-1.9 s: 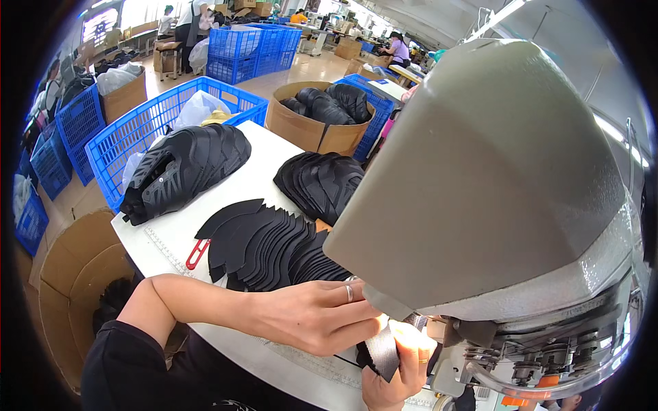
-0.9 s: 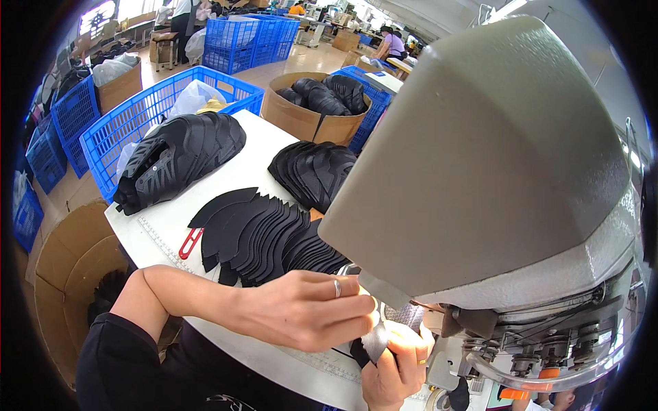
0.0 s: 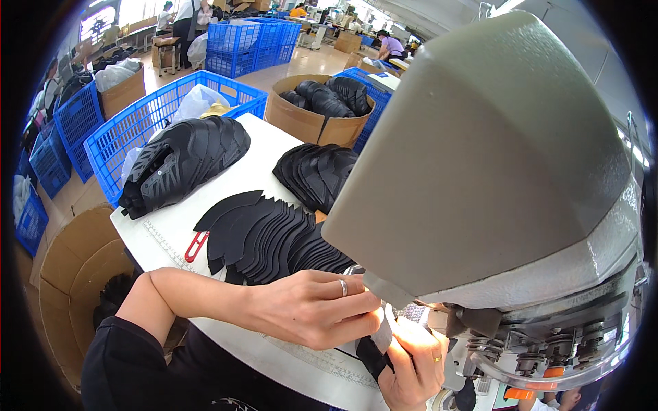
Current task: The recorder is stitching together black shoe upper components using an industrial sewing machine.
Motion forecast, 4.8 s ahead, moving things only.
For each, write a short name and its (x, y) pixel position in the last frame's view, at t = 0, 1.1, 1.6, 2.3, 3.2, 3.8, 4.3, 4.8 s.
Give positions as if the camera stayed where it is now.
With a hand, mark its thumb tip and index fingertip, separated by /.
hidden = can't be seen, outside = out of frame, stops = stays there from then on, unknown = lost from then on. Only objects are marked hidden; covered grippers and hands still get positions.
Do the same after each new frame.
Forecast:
black shoe upper with grey lining: (391, 327) (404, 324) (406, 325) (410, 327) (414, 338) (423, 342) (420, 337) (414, 331)
left hand: (353, 313)/(360, 313) (348, 313)/(361, 306) (348, 315)/(362, 307) (344, 314)/(356, 304) (342, 311)/(359, 300) (346, 311)/(364, 303) (342, 301)/(363, 291) (346, 300)/(372, 287)
right hand: (395, 346)/(390, 337) (375, 344)/(371, 337) (381, 342)/(370, 335) (369, 340)/(364, 327) (357, 350)/(357, 324) (358, 352)/(372, 323) (365, 328)/(367, 314) (374, 329)/(371, 314)

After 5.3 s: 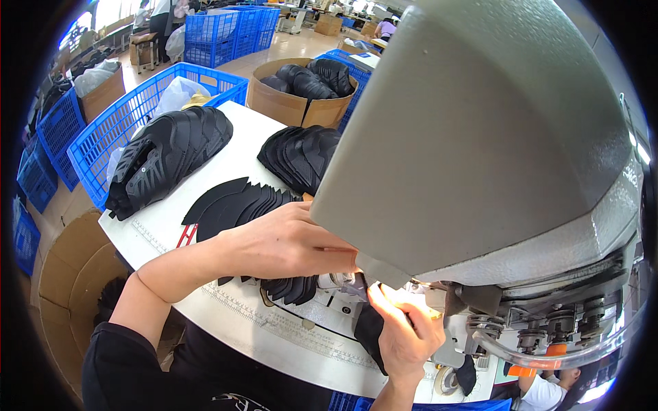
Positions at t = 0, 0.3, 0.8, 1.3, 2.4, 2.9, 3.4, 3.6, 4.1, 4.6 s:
black shoe upper with grey lining: (374, 321) (377, 323) (376, 321) (380, 323) (357, 358) outside outside outside outside (298, 405)
left hand: (331, 270)/(348, 258) (335, 271)/(338, 261) (331, 271)/(331, 266) (331, 261)/(333, 255) (344, 345)/(365, 325) (319, 398)/(313, 382) (298, 410)/outside (293, 403)/(315, 405) (287, 406)/(321, 399) (298, 390)/(323, 373)
right hand: (380, 306)/(373, 295) (390, 310)/(384, 299) (400, 304)/(395, 296) (413, 295)/(411, 290) (337, 395)/(343, 383) (366, 399)/(370, 386) (372, 410)/(350, 388) (364, 401)/(348, 379) (352, 388)/(343, 369) (383, 393)/(370, 371)

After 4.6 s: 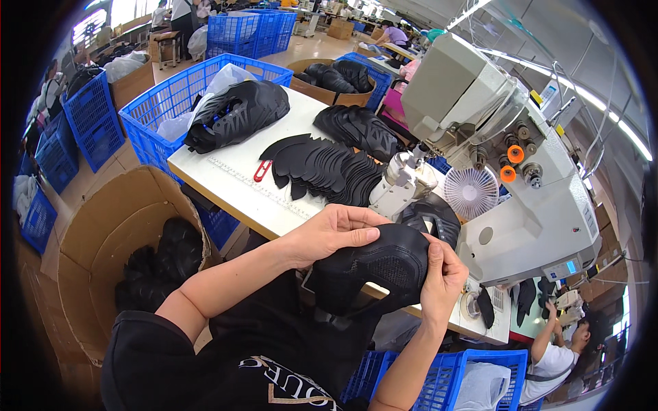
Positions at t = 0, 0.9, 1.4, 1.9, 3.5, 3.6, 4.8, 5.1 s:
black shoe upper with grey lining: (370, 269) (352, 257) (349, 264) (348, 261) (424, 220) (422, 207) (425, 207) (421, 210)
red thread snips: (263, 171) (263, 171) (263, 171) (263, 171) (263, 171) (263, 171) (260, 173) (249, 173)
left hand: (379, 233)/(391, 230) (357, 219)/(368, 212) (345, 222)/(357, 217) (344, 222)/(355, 214) (402, 197)/(411, 201) (408, 201)/(421, 203) (257, 179)/(258, 169) (238, 181)/(244, 168)
right hand: (434, 240)/(421, 235) (397, 259)/(411, 230) (384, 264)/(393, 246) (384, 262)/(393, 245) (473, 213)/(479, 213) (463, 207)/(471, 206) (411, 204)/(431, 195) (415, 214)/(423, 205)

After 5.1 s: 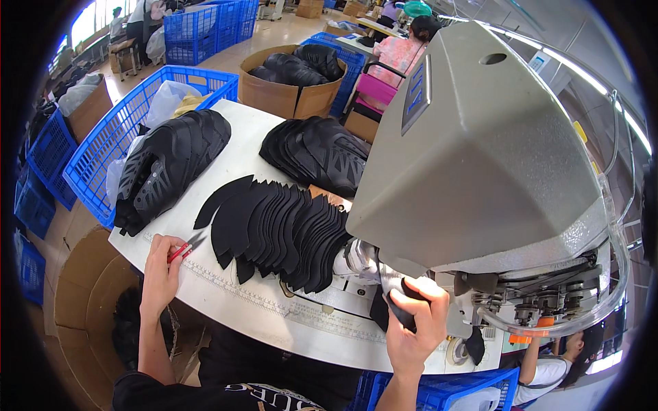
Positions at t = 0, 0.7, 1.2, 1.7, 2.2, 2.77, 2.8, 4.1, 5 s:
black shoe upper with grey lining: (396, 298) (403, 280) (409, 279) (409, 275) (411, 275) (411, 279) (410, 281) (412, 279) (414, 284)
red thread snips: (185, 249) (340, 269) (356, 269) (338, 285) (363, 273) (311, 250) (311, 247) (367, 290) (363, 281)
left hand: (176, 259)/(179, 243) (347, 298)/(364, 271) (338, 281)/(356, 273) (338, 297)/(338, 276) (352, 280)/(366, 273) (327, 270)/(326, 249) (326, 261)/(326, 239) (349, 292)/(360, 286) (344, 291)/(368, 282)
right hand: (389, 300)/(398, 297) (387, 287)/(394, 290) (386, 287)/(391, 292) (388, 291)/(398, 298) (388, 286)/(395, 295) (386, 288)/(404, 294) (383, 287)/(404, 293) (379, 291)/(383, 298) (395, 302)/(395, 315)

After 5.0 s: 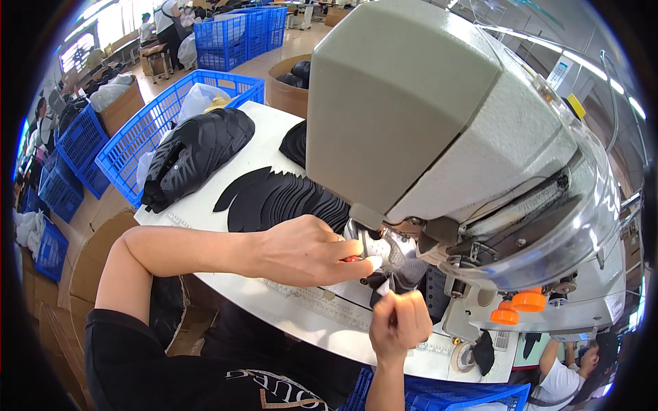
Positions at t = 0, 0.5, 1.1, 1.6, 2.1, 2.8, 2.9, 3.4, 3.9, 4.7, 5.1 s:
black shoe upper with grey lining: (409, 272) (410, 272) (395, 263) (361, 239) (378, 245) (404, 264) (405, 266) (406, 272) stops
red thread snips: (353, 259) (364, 269) (335, 208) (292, 195) (294, 196) (361, 260) (360, 258) (367, 269) (321, 255) (348, 252) (360, 257)
left hand: (338, 271)/(359, 263) (352, 272)/(365, 266) (357, 209)/(350, 225) (312, 202)/(308, 209) (311, 207)/(297, 194) (346, 264)/(366, 261) (343, 265)/(357, 257) (351, 277)/(367, 269) (340, 277)/(350, 232) (341, 254)/(358, 248) (346, 259)/(340, 258)
right hand: (391, 291)/(390, 304) (389, 295)/(390, 309) (356, 281)/(398, 300) (328, 278)/(386, 295) (374, 273)/(382, 292) (376, 283)/(379, 300) (383, 292)/(386, 311) (381, 306)/(392, 329) (395, 322)/(396, 338) (379, 305)/(367, 331) (375, 306)/(364, 331)

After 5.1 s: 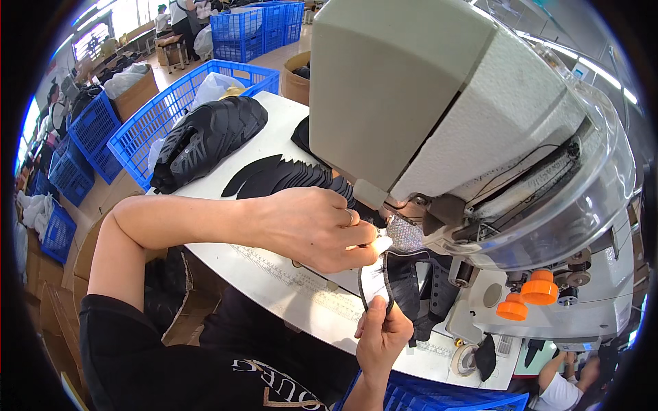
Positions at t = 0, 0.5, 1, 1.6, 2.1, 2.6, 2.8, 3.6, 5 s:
black shoe upper with grey lining: (411, 267) (411, 274) (415, 280) (417, 283) (414, 286) stops
red thread snips: (366, 245) (348, 246) (361, 259) (360, 264) (362, 271) (363, 277) hidden hidden hidden
left hand: (351, 247)/(345, 244) (345, 250)/(354, 245) (349, 262)/(372, 257) (343, 266)/(371, 263) (356, 276)/(378, 267) (351, 277)/(376, 268) (351, 277)/(377, 270) (359, 280)/(388, 277) (358, 293)/(372, 288)
right hand: (378, 298)/(366, 323) (387, 320)/(375, 344) (386, 339)/(379, 342) (398, 352)/(388, 370) (392, 355)/(383, 367) (392, 361)/(389, 368) (393, 358)/(390, 368) (393, 380)/(391, 385) outside

